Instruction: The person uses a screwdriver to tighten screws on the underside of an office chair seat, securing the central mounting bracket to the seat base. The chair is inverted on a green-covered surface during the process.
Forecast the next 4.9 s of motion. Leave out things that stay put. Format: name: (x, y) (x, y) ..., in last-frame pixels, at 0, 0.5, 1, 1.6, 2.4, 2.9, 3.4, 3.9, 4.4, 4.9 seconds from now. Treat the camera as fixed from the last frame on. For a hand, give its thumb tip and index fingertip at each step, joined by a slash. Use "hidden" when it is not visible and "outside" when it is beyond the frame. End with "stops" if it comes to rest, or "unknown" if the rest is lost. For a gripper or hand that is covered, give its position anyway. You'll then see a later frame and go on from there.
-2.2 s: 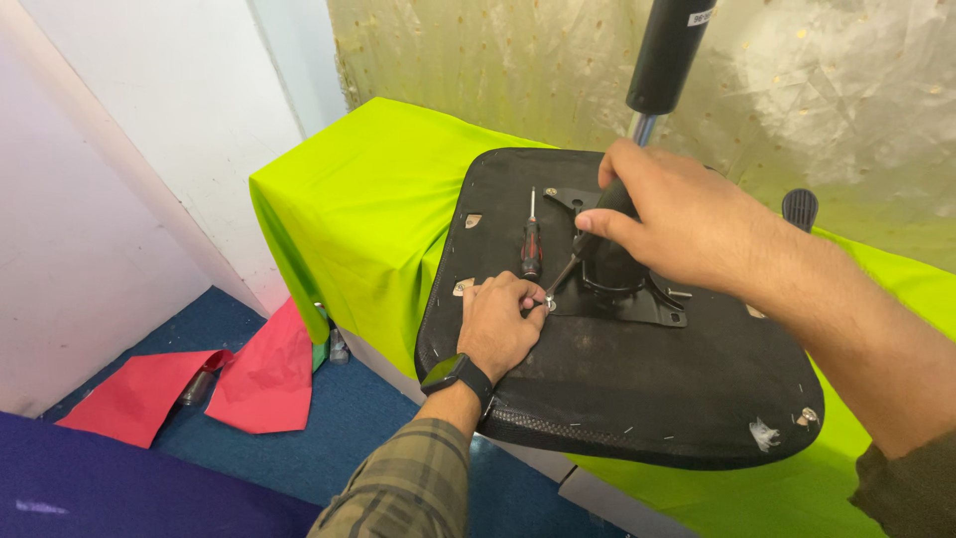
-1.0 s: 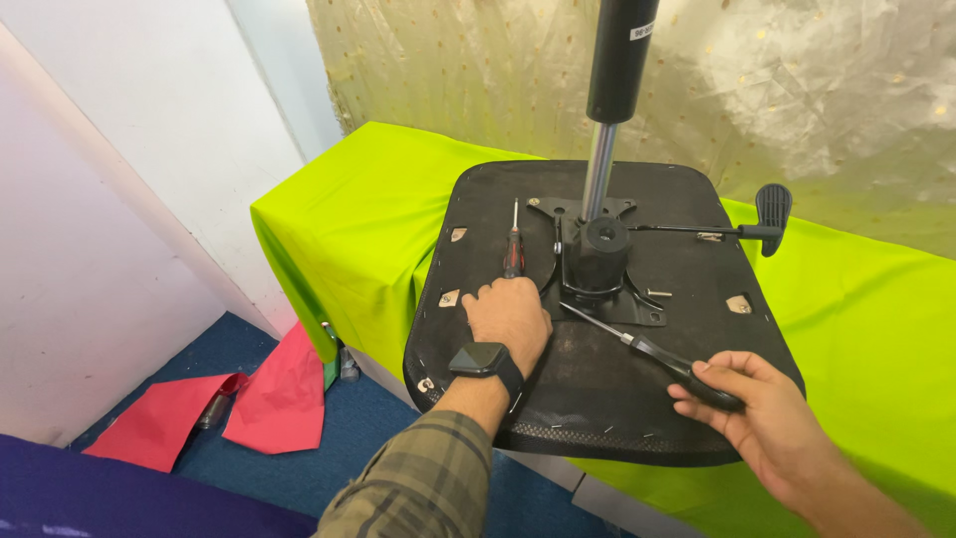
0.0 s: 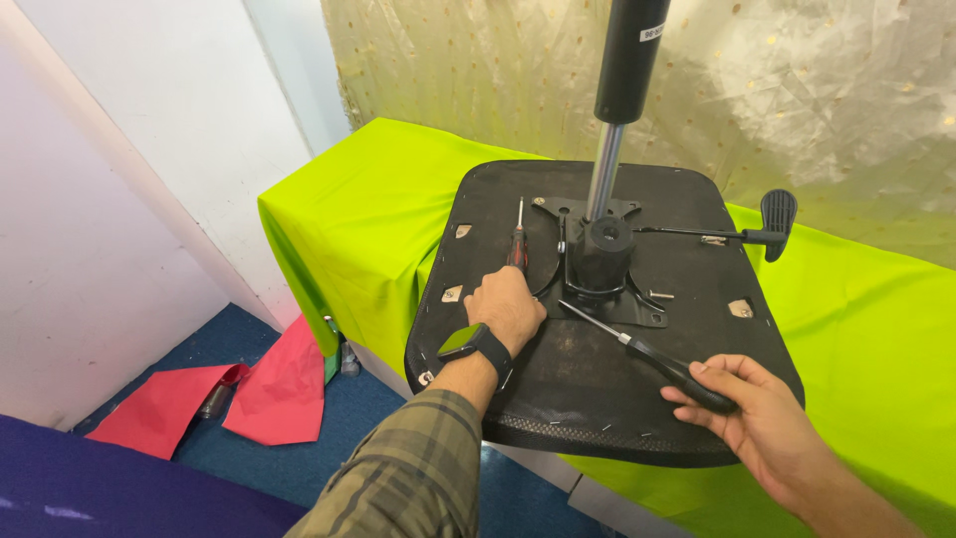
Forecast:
large black-handled screwdriver: (651, 357) (653, 357) (649, 355) (651, 288) (558, 246) (549, 235) (547, 234) (547, 233) (545, 238) (529, 242)
right hand: (704, 366)/(700, 373) (705, 368)/(701, 374) (702, 366)/(700, 374) (688, 281)/(695, 262) (561, 221)/(580, 195) (544, 208)/(568, 180) (537, 205)/(571, 179) (533, 207)/(552, 183) (545, 220)/(547, 179) (522, 226)/(546, 186)

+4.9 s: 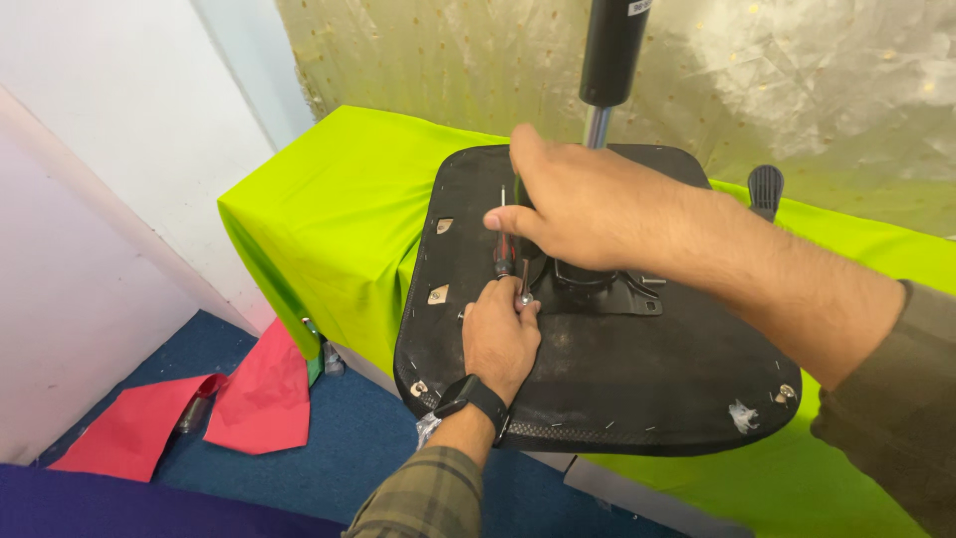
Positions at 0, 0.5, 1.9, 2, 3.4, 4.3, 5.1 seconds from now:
large black-handled screwdriver: (526, 242) (534, 246) (534, 244) (534, 229) (549, 229) (549, 229) (546, 242)
right hand: (517, 226)/(540, 181) (516, 228)/(533, 179) (518, 223)/(531, 175) (534, 224)/(525, 192) (544, 214)/(546, 179) (526, 205)/(555, 167) (518, 197)/(567, 186)

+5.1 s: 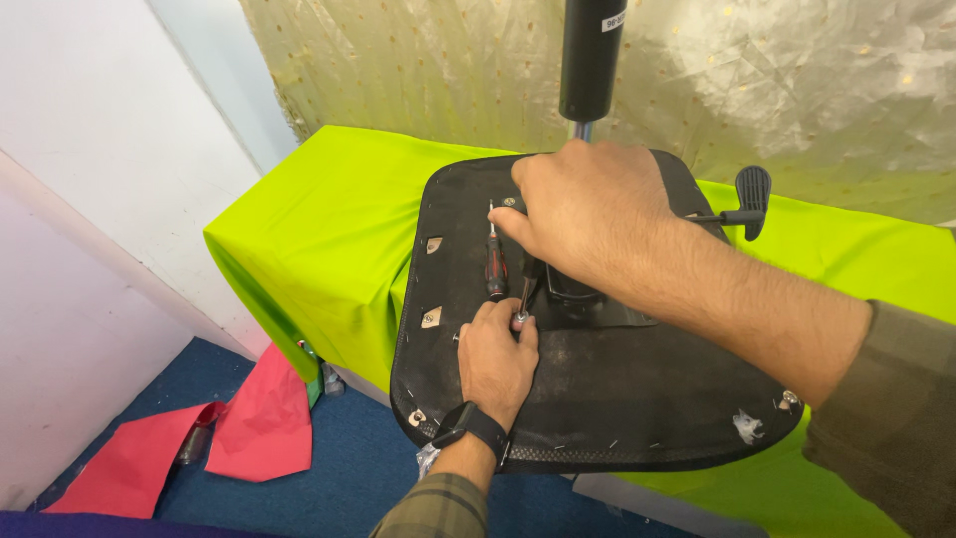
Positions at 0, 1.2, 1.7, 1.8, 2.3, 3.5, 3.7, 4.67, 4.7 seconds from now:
large black-handled screwdriver: (533, 266) (525, 255) (516, 257) (518, 252) (519, 250) (524, 257) (527, 256) stops
right hand: (502, 223)/(550, 208) (505, 240)/(520, 195) (506, 246)/(509, 205) (515, 255)/(497, 226) (516, 255)/(494, 222) (513, 248)/(525, 208) (498, 249)/(505, 187) (533, 236)/(540, 184) (535, 237)/(541, 188)

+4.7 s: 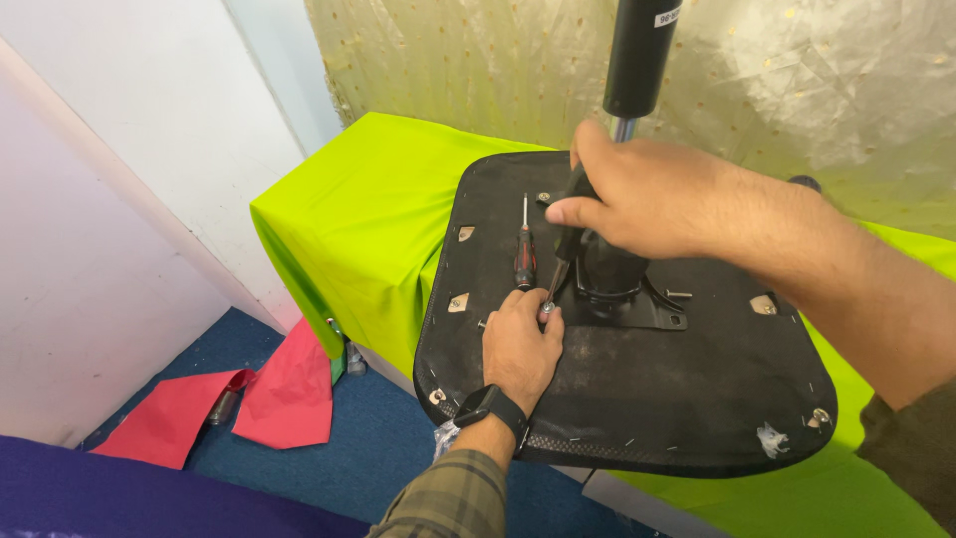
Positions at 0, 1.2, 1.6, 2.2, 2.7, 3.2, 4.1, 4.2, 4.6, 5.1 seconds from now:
large black-handled screwdriver: (569, 238) (570, 245) (578, 236) (600, 191) (676, 275) (686, 340) (674, 290) (672, 279) (608, 333) (676, 349)
silver screw with washer: (548, 308) (548, 308) (547, 303) (528, 295) (519, 302) (515, 286) (508, 260) stops
left hand: (556, 313)/(549, 299) (559, 312)/(551, 303) (555, 308)/(550, 299) (543, 294)/(524, 288) (546, 294)/(529, 295) (510, 276)/(497, 279) (502, 305)/(499, 297) (512, 315)/(509, 304) (534, 333)/(518, 307) (540, 325)/(520, 298)
right hand: (573, 222)/(584, 175) (567, 254)/(561, 208) (573, 216)/(590, 179) (604, 160)/(640, 139) (737, 273)/(745, 285) (743, 336)/(750, 347) (709, 279)/(729, 269) (713, 271)/(734, 265) (646, 347)/(662, 353) (717, 409)/(668, 373)

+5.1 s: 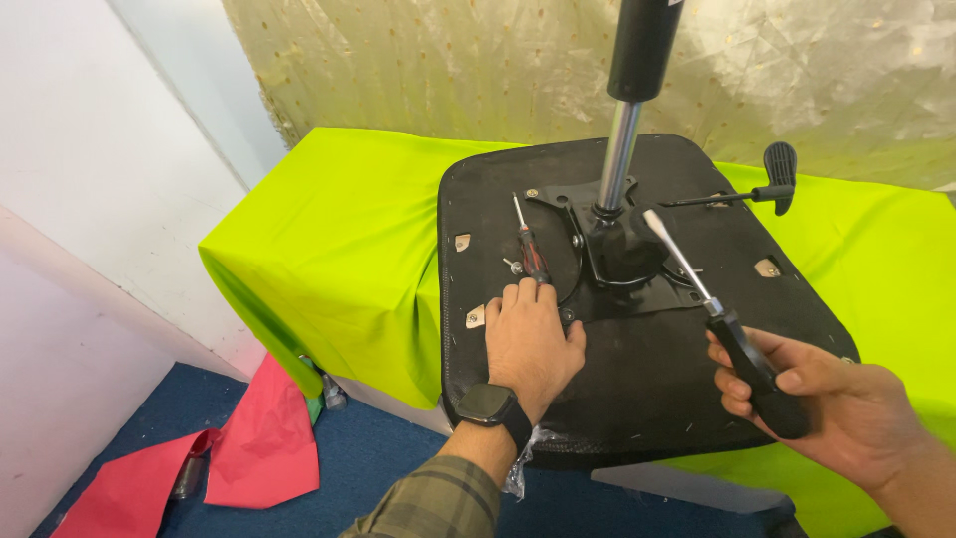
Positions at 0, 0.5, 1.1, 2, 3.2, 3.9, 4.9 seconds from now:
large black-handled screwdriver: (727, 326) (769, 258) (711, 261) (714, 261) (681, 273) (690, 264) (694, 266)
left hand: (577, 326)/(549, 304) (584, 322)/(557, 302) (595, 323)/(563, 311) (600, 319)/(568, 296) (586, 317)/(567, 285) (600, 329)/(578, 282) (591, 335)/(570, 291)
right hand: (788, 376)/(720, 350) (739, 286)/(742, 290) (698, 286)/(694, 291) (700, 283)/(694, 291) (681, 291)/(697, 305) (689, 281)/(703, 284) (697, 281)/(704, 284)

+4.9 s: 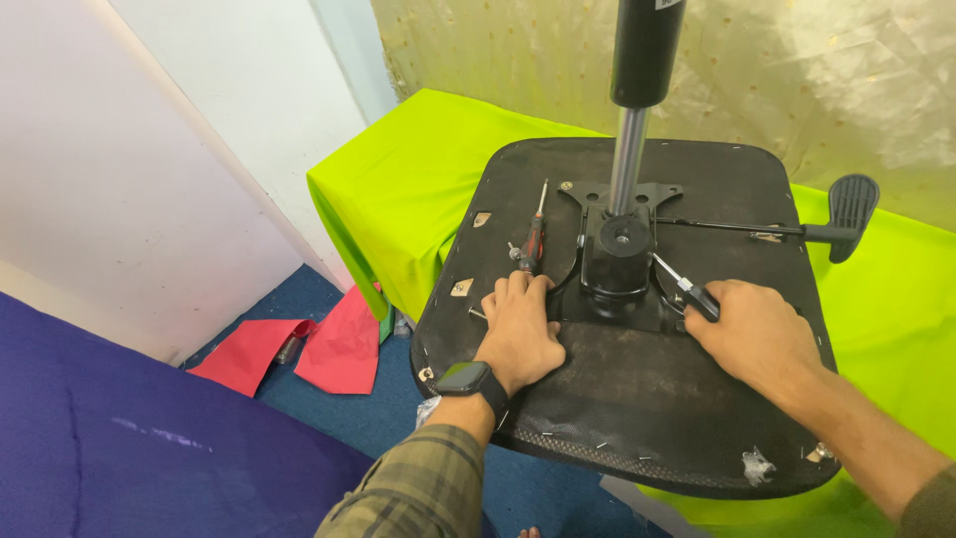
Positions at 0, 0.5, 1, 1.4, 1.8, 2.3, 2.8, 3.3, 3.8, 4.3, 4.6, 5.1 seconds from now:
large black-handled screwdriver: (698, 296) (703, 288) (710, 287) (715, 283) (680, 264) (676, 283) (694, 279) (696, 278) (694, 276) (693, 280) (683, 281) (647, 271)
black office chair seat with mounting bracket and gas cylinder: (621, 306) (621, 306) (621, 306) (621, 306) (621, 306) (629, 305) (635, 309) (648, 309) (640, 307) (630, 312) (611, 310) (584, 293)
left hand: (554, 334)/(549, 285) (554, 333)/(551, 289) (554, 334)/(555, 293) (557, 336)/(560, 293) (554, 338)/(554, 291) (553, 348)/(543, 298) (547, 358)/(539, 307) (529, 327)/(531, 305) (455, 291)/(468, 304) (441, 282)/(457, 288) (437, 266)/(452, 271) (442, 230)/(454, 237)
right hand: (692, 313)/(706, 319) (697, 303)/(715, 306) (703, 303)/(723, 299) (704, 296)/(722, 288) (608, 279)/(661, 271) (617, 275)/(644, 280) (646, 274)/(650, 273) (648, 270)/(653, 271) (646, 267)/(653, 269) (648, 271)/(650, 274) (640, 269)/(645, 271) (622, 234)/(617, 258)

